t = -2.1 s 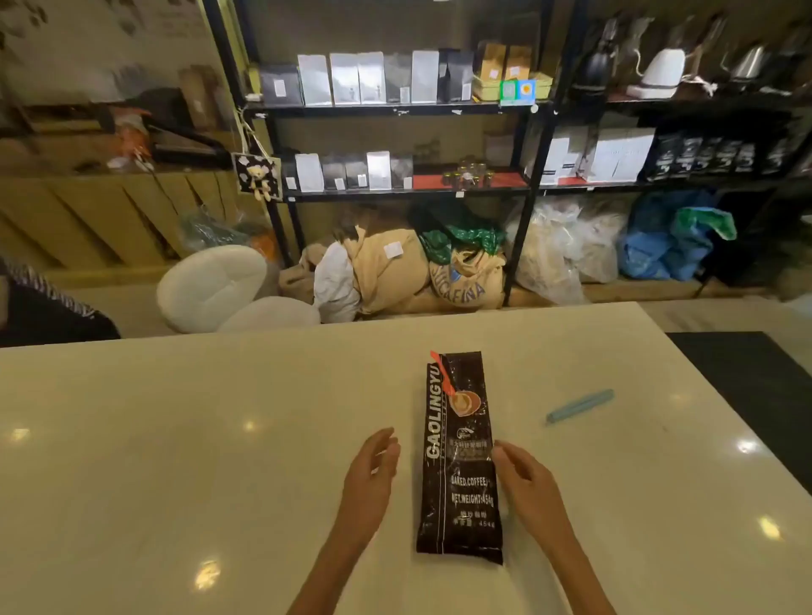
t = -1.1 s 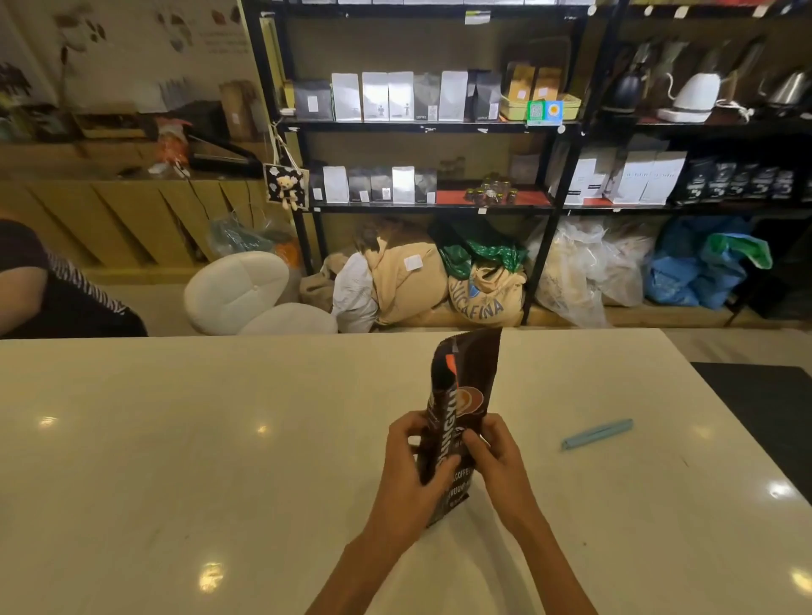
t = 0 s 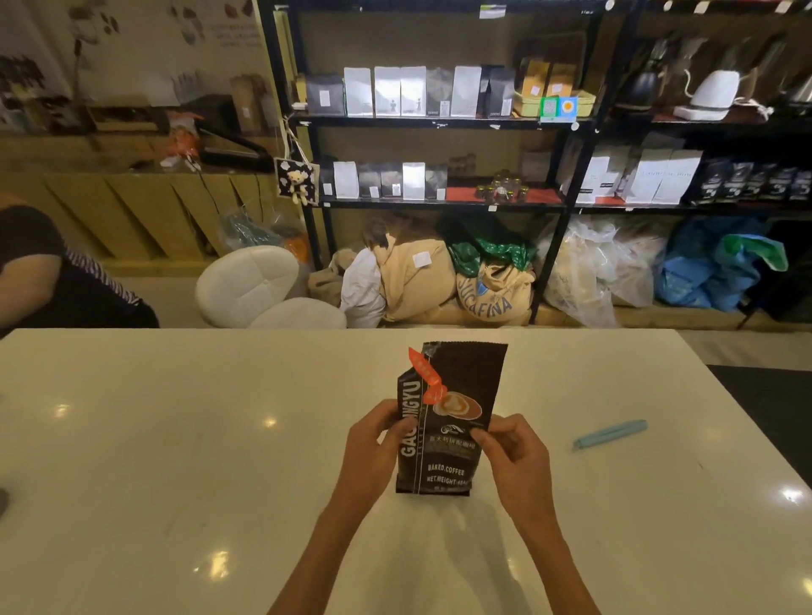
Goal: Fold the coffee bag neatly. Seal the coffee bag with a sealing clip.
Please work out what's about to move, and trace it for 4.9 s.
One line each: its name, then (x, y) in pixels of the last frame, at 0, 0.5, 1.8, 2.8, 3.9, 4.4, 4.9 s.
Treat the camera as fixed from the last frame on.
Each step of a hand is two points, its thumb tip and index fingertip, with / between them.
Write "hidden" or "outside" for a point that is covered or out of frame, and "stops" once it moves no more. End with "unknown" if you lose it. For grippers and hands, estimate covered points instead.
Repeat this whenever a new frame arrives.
dark brown coffee bag: (445, 429) (441, 423) (430, 445) (453, 453) (455, 451) (469, 449) (467, 457)
light blue sealing clip: (610, 434) (610, 434) (610, 434) (604, 434) (470, 429) (492, 436) (508, 467)
left hand: (407, 419)/(419, 412) (408, 395)/(414, 376) (401, 383)/(414, 400) (421, 405)/(429, 425) (444, 418)/(448, 416) (460, 421)/(465, 415) (452, 432)/(461, 424)
right hand: (478, 432)/(485, 436) (473, 402)/(467, 384) (465, 386)/(449, 398) (636, 456)/(616, 423) (479, 431)/(469, 436) (509, 431)/(496, 436) (540, 486)/(516, 483)

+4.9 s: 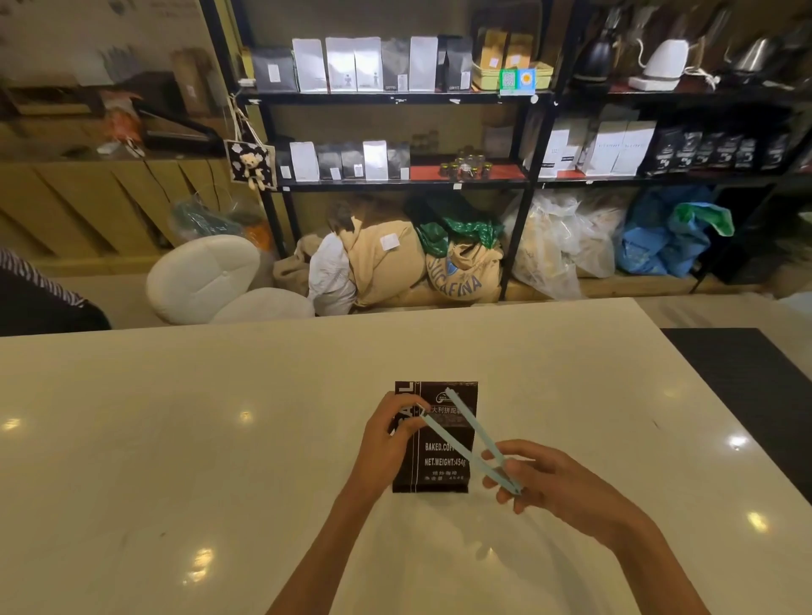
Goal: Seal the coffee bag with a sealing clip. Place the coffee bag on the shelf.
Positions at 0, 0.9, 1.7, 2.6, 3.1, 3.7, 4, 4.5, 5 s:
dark brown coffee bag: (435, 439) (427, 444) (408, 438) (408, 436) (409, 437) (463, 394) (535, 358) (621, 375) outside
light blue sealing clip: (473, 446) (425, 398) (402, 389) (401, 387) (401, 387) (463, 334) (550, 296) (651, 311) outside
left hand: (419, 416)/(427, 407) (413, 418)/(381, 376) (380, 385)/(384, 389) (377, 383)/(378, 389) (374, 384)/(376, 391) (430, 342)/(431, 338) (532, 357)/(506, 343) (585, 356)/(585, 354) outside
right hand: (505, 462)/(482, 461) (453, 403)/(468, 378) (430, 386)/(438, 372) (428, 383)/(435, 374) (427, 382)/(433, 372) (469, 374)/(481, 359) (593, 324)/(558, 345) (675, 374)/(641, 378) outside

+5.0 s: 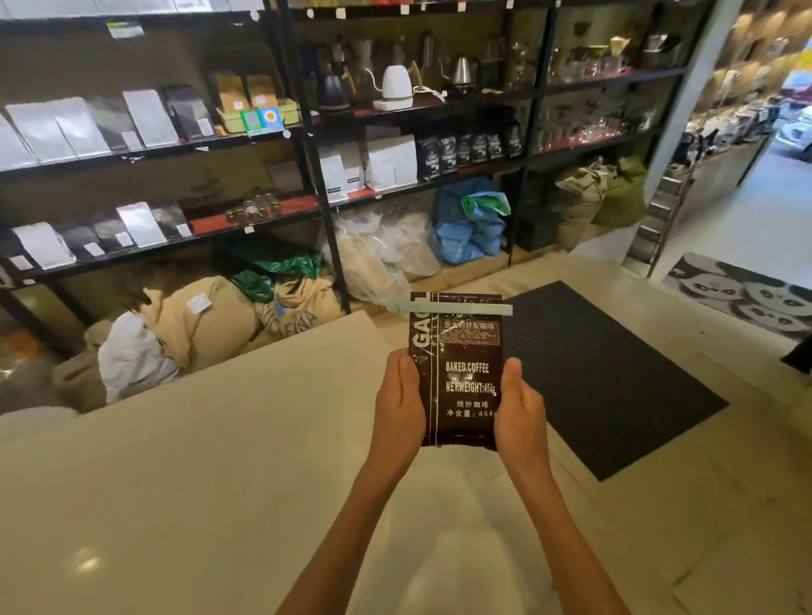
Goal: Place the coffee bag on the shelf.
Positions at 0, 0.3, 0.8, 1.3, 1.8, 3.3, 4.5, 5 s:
dark brown coffee bag: (457, 370) (631, 321) (692, 244) (548, 163) (430, 154) (206, 168) (205, 217) (209, 216)
light blue sealing clip: (452, 308) (624, 264) (693, 201) (542, 132) (416, 131) (197, 154) (204, 207) (208, 205)
left hand: (409, 356)/(428, 356) (594, 309)/(600, 310) (676, 231)/(666, 226) (532, 155)/(533, 158) (421, 151)/(415, 148) (195, 166)/(193, 164) (164, 209)/(166, 206) (163, 209)/(167, 206)
right hand: (508, 361)/(473, 376) (689, 307)/(652, 326) (714, 240)/(698, 244) (559, 164)/(555, 162) (440, 149)/(431, 153) (210, 166)/(210, 162) (210, 214)/(207, 209) (213, 216)/(212, 212)

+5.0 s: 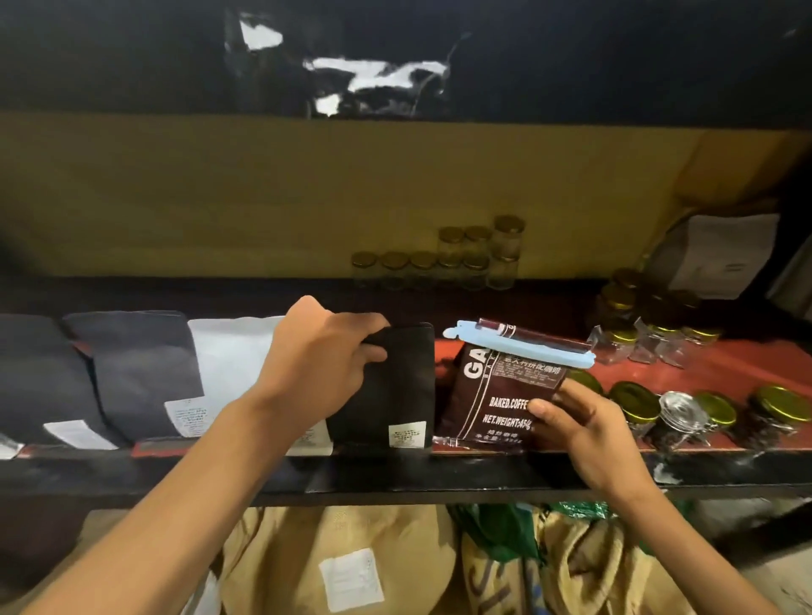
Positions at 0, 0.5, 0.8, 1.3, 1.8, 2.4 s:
dark brown coffee bag: (507, 391) (513, 399) (494, 395) (488, 393) (486, 396) (481, 395)
light blue sealing clip: (520, 346) (525, 356) (501, 348) (481, 346) (472, 348) (483, 348)
left hand: (367, 344)/(384, 337) (375, 340)/(387, 337) (378, 343)/(388, 333) (402, 340)/(410, 329) (402, 342)/(412, 333) (385, 364)/(373, 277)
right hand: (534, 403)/(528, 380) (548, 404)/(535, 386) (528, 398)/(518, 374) (487, 342)/(477, 305) (471, 345)/(459, 324) (469, 373)/(516, 289)

